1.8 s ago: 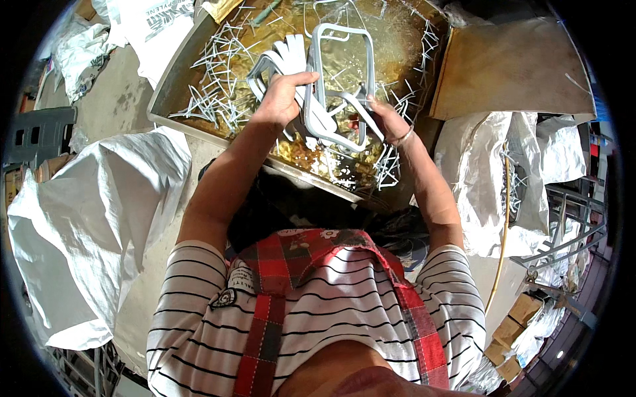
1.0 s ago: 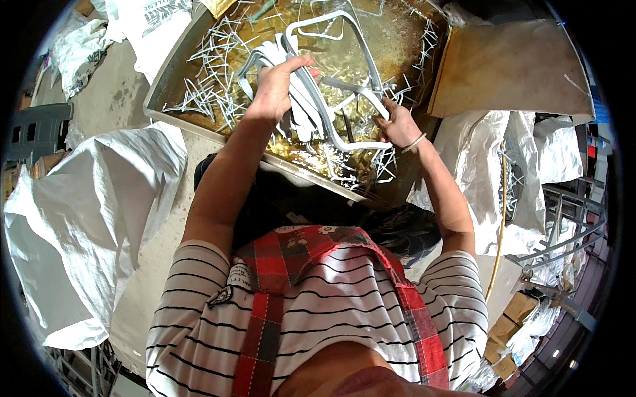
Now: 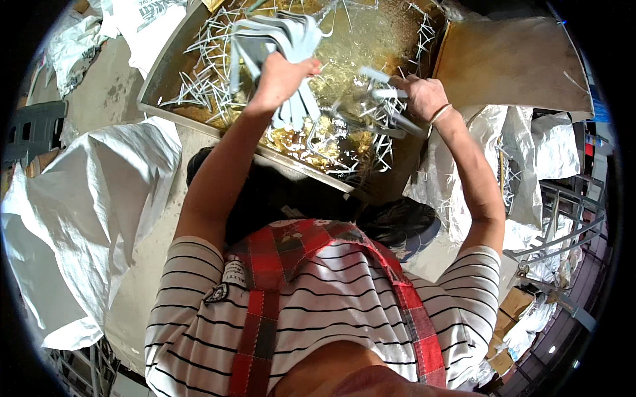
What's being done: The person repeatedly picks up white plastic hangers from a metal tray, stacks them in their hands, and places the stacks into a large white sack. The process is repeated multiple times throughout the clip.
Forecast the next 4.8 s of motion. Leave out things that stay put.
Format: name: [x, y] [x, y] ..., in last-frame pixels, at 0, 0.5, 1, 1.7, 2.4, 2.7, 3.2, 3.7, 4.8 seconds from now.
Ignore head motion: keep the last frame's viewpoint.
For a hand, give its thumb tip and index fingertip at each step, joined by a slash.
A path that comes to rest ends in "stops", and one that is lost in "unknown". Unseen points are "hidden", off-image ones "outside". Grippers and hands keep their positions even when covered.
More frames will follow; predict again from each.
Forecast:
stack of white plastic hangers: [278, 58] [297, 79] [287, 64] [201, 43] [299, 76] [307, 81] [265, 61] [260, 58] [245, 59]
white plastic hanger: [383, 101] [360, 94] [349, 100] [395, 77] [357, 69] [349, 58] hidden hidden hidden
white plastic hanger: hidden hidden hidden [329, 144] [329, 144] [329, 144] [329, 144] [340, 131] [316, 118]
left hand: [310, 65]/[307, 68] [325, 75]/[326, 73] [306, 54]/[305, 49] [232, 22]/[223, 21] [316, 72]/[316, 64] [325, 81]/[325, 71] [274, 38]/[275, 36] [279, 44]/[273, 40] [261, 55]/[263, 50]
right hand: [409, 95]/[395, 83] [380, 71]/[391, 64] [376, 88]/[386, 58] [409, 88]/[413, 86] [382, 52]/[369, 31] [363, 43]/[363, 16] [345, 112]/[341, 108] [355, 118]/[364, 107] [317, 100]/[331, 108]

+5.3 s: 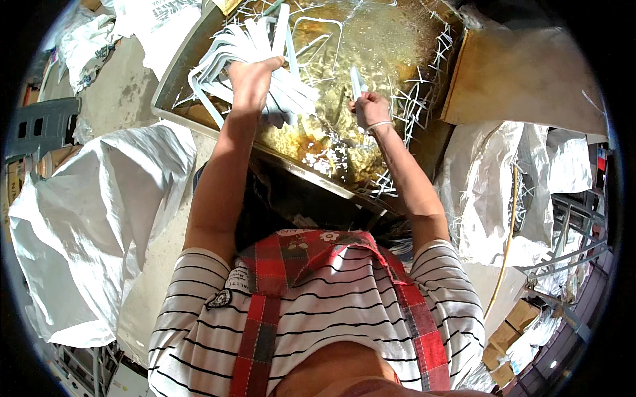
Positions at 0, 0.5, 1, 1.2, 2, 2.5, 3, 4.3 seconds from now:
stack of white plastic hangers: [256, 69] [310, 81] [308, 73] [306, 69] [313, 76] [310, 78] [296, 66] [303, 69]
white plastic hanger: [353, 99] [389, 118] [380, 135] [377, 125] [426, 131] [388, 62] outside hidden
left hand: [277, 64]/[278, 58] [320, 75]/[326, 72] [304, 62]/[312, 65] [304, 59]/[313, 60] [325, 74]/[330, 69] [323, 68]/[326, 68] [274, 40]/[288, 45] [280, 39]/[294, 42]
right hand: [358, 96]/[355, 98] [330, 99]/[329, 90] [401, 101]/[390, 116] [361, 119]/[355, 129] [398, 67]/[404, 59] [339, 72]/[356, 73] [379, 100]/[371, 97] [390, 121]/[401, 125]

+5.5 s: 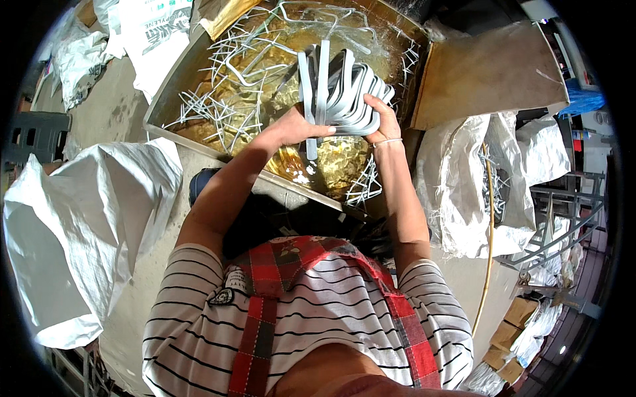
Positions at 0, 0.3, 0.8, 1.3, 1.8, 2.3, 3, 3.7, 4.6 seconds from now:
stack of white plastic hangers: [341, 96] [344, 107] [253, 93] [241, 99] [309, 116] [296, 119] [307, 116] [311, 114] [290, 120]
left hand: [333, 132]/[334, 110] [339, 127]/[342, 119] [287, 79]/[286, 77] [272, 77]/[272, 82] [302, 89]/[305, 91] [303, 102]/[304, 99] [278, 70]/[302, 81] [304, 89]/[313, 91] [312, 97]/[315, 92]
right hand: [366, 97]/[359, 88] [384, 115]/[379, 108] [392, 121]/[389, 107] [377, 123]/[371, 117] [324, 132]/[327, 109] [306, 137]/[307, 117] [326, 171]/[317, 152] [330, 127]/[328, 122] [315, 116]/[309, 132]

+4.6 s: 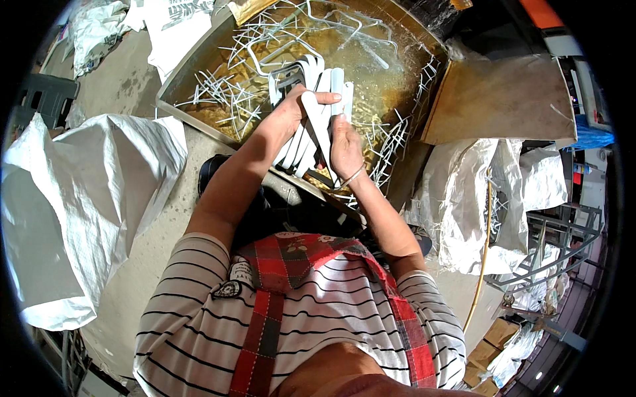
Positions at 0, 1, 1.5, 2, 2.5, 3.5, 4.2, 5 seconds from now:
stack of white plastic hangers: [310, 117] [313, 123] [292, 138] hidden [57, 261] [54, 337] hidden hidden
stack of white plastic hangers: hidden hidden hidden hidden hidden hidden [284, 54] [304, 61]
left hand: [338, 98]/[339, 93] [331, 97]/[340, 95] [259, 156]/[307, 127] unknown
right hand: [338, 116]/[329, 131] [357, 114]/[371, 100] [320, 145]/[315, 128] unknown

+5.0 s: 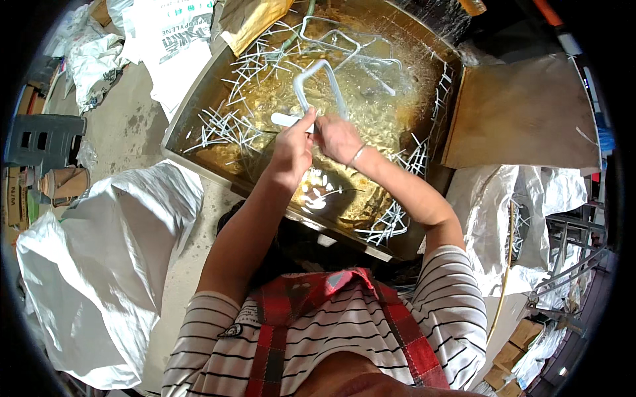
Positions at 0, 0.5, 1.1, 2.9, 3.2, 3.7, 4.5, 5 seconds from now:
stack of white plastic hangers: [310, 99] [302, 126] [263, 108] [236, 108] [235, 115] [312, 126] [329, 130] [285, 116]
white plastic hanger: hidden hidden hidden [322, 57] [325, 73] [364, 129] [367, 184] [367, 152]
left hand: [307, 111]/[308, 117] [266, 99]/[278, 106] [251, 84]/[263, 90] [239, 81]/[243, 95] [241, 89]/[240, 94] [331, 113]/[333, 100] [327, 139]/[331, 136] [326, 113]/[322, 117]
right hand: [319, 136]/[321, 126] [377, 175]/[376, 164] [438, 107]/[432, 114] [310, 78]/[317, 64] [305, 101]/[307, 91] [355, 97]/[359, 94] [364, 196]/[356, 196] [403, 124]/[407, 121]

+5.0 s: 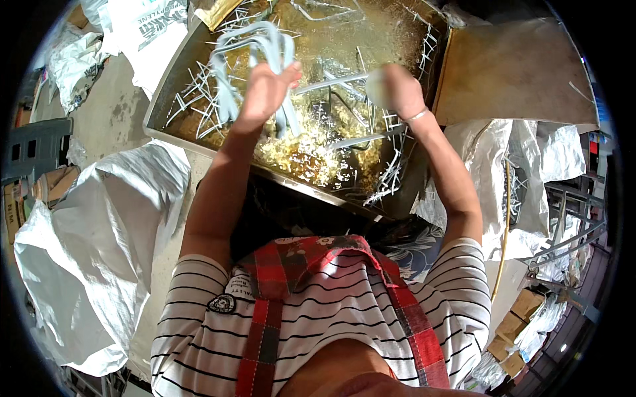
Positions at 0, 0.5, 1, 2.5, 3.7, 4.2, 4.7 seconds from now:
stack of white plastic hangers: [256, 74] [244, 67] [269, 90] [294, 80] [225, 71] [316, 90] [288, 62]
white plastic hanger: [348, 107] [349, 111] [337, 103] [353, 108] [399, 107] [357, 96] hidden
left hand: [297, 67]/[295, 72] [258, 50]/[262, 48] [292, 75]/[287, 75] [308, 62]/[313, 61] [259, 52]/[255, 55] [329, 87]/[329, 81] [262, 41]/[269, 48]
right hand: [383, 77]/[387, 73] [360, 84]/[372, 63] [341, 87]/[353, 82] [384, 76]/[373, 75] [424, 102]/[426, 93] [349, 48]/[352, 27] [294, 136]/[301, 108]

